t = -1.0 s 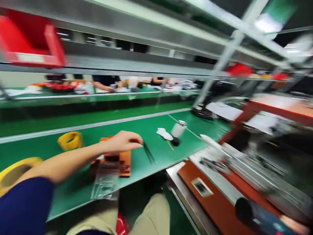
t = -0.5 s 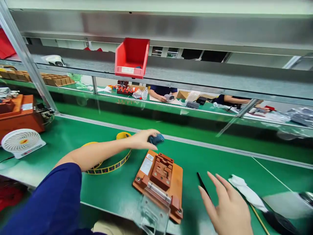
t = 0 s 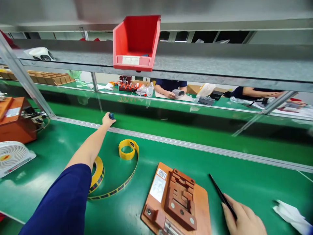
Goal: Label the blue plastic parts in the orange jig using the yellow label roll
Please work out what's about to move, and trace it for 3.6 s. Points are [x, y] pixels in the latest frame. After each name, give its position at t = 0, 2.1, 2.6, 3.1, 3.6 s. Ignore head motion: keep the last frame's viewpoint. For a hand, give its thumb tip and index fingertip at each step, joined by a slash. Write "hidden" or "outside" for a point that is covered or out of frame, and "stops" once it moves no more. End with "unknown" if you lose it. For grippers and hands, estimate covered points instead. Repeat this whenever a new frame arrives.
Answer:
blue plastic part: [112, 116] [108, 114] [105, 118] stops
black tweezers: hidden [203, 172] [202, 170] [201, 168] [196, 165]
left hand: [115, 116]/[112, 114] [112, 116]/[109, 115] [109, 123]/[106, 117] [98, 170]/[100, 164] [102, 181]/[101, 166]

